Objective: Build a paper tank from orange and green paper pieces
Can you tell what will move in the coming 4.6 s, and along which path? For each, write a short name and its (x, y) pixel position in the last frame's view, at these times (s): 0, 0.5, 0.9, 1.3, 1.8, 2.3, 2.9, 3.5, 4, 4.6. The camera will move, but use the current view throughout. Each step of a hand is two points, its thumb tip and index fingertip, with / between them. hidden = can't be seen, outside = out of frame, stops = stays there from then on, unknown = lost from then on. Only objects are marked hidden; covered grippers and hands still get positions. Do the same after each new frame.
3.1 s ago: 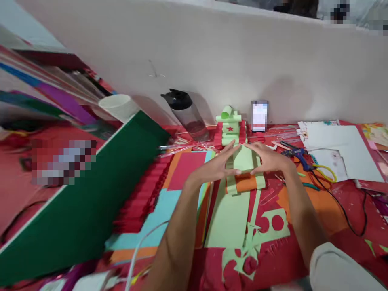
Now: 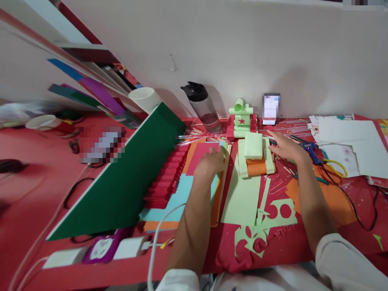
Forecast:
large orange paper sheet: (323, 202) (323, 202) (323, 202) (323, 202) (323, 202) (321, 206) (328, 193) (300, 177) (285, 178) (264, 180)
teal-handled pliers: (316, 179) (316, 179) (316, 179) (316, 179) (341, 188) (343, 195) (339, 180) (327, 197) (330, 185) (330, 185)
right hand: (270, 147)/(267, 131) (285, 143)/(279, 131) (309, 154)/(303, 147) (297, 187)/(294, 170) (305, 179)/(306, 162) (309, 177)/(312, 162) (314, 176)/(320, 160) (311, 173)/(309, 163) (284, 154)/(283, 150) (267, 159)/(268, 152)

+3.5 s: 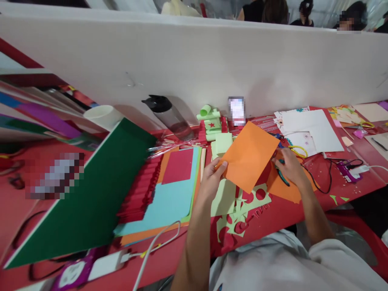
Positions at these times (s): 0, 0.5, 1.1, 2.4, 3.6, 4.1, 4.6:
large orange paper sheet: (250, 156) (243, 161) (226, 167) (222, 169) (232, 168) stops
teal-handled pliers: (281, 171) (277, 159) stops
left hand: (228, 162)/(229, 163) (215, 147)/(211, 148) (221, 153)/(214, 149) (215, 159)/(208, 156) (220, 168)/(215, 167) (216, 163)/(212, 165) (190, 158)/(183, 159)
right hand: (276, 158)/(274, 150) (247, 145)/(248, 143) (235, 153)/(237, 147) (238, 158)/(242, 157) (242, 153)/(247, 153) stops

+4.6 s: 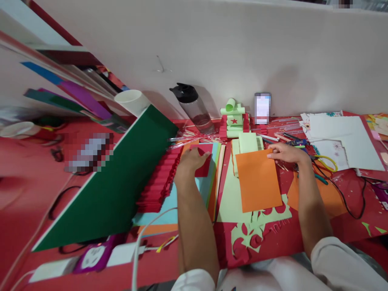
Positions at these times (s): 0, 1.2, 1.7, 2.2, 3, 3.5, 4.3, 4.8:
large orange paper sheet: (259, 180) (259, 178) (259, 178) (259, 179) (260, 179) (261, 180) (302, 198) (309, 201)
small orange paper piece: (186, 149) (201, 143) (197, 144) (197, 139) (195, 129) (201, 129) (257, 162) (256, 150)
red paper sheet: (204, 160) (204, 160) (204, 160) (204, 160) (204, 160) (205, 173) (213, 170) (213, 170)
left hand: (209, 153)/(202, 153) (209, 146)/(202, 143) (210, 146)/(200, 143) unknown
right hand: (265, 157)/(270, 157) (268, 155)/(272, 156) (267, 156)/(272, 156) (267, 157)/(273, 157) (268, 156)/(272, 157) (269, 158)/(274, 159) (306, 153)/(302, 153) (312, 154)/(304, 156)

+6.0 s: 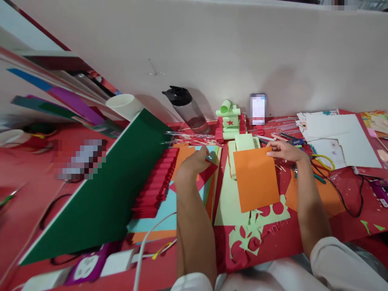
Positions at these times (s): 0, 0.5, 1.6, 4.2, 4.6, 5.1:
left hand: (211, 165)/(209, 157) (240, 164)/(229, 167) (239, 170)/(230, 175) (219, 157)/(218, 158) (238, 140)/(238, 140) (254, 144)/(254, 148)
right hand: (266, 155)/(268, 154) (262, 158)/(265, 156) (266, 156)/(266, 153) (270, 142)/(269, 138) (277, 127)/(273, 130) (257, 140)/(258, 137)

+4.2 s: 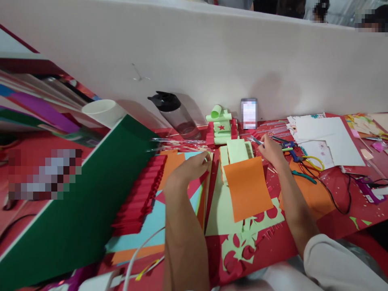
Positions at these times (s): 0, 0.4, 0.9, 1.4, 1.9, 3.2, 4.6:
blue-gray pen: (257, 141) (258, 137) (257, 139) (257, 139) (248, 136) (258, 142) hidden
light green pen: (287, 150) (287, 150) (287, 150) (287, 150) (287, 150) hidden (266, 142)
left hand: (211, 163)/(209, 164) (229, 145)/(229, 145) (246, 148)/(246, 152) (249, 149)/(246, 150) (240, 145)/(243, 141) (228, 147)/(231, 142) (239, 147)/(241, 142)
right hand: (262, 145)/(261, 142) (267, 130)/(264, 134) (248, 144)/(249, 141) (250, 142)/(250, 143) (271, 129)/(269, 128) (265, 140)/(262, 138) (272, 143)/(270, 143)

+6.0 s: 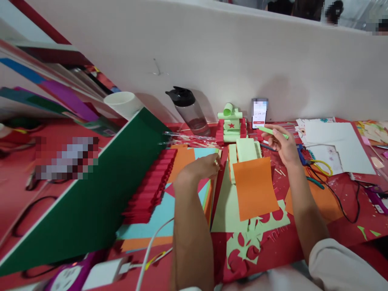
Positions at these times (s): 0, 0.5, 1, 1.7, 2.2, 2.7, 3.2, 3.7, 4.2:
light green pen: (273, 133) (277, 140) (282, 149) (278, 166) (277, 168) (277, 169) (285, 166) (276, 172) (275, 173)
right hand: (271, 130)/(265, 128) (264, 139)/(270, 142) (269, 145)/(263, 143) (266, 163)/(266, 159) (264, 163)/(265, 161) (264, 163)/(265, 161) (279, 160)/(273, 153) (267, 167)/(265, 165) (266, 168)/(264, 167)

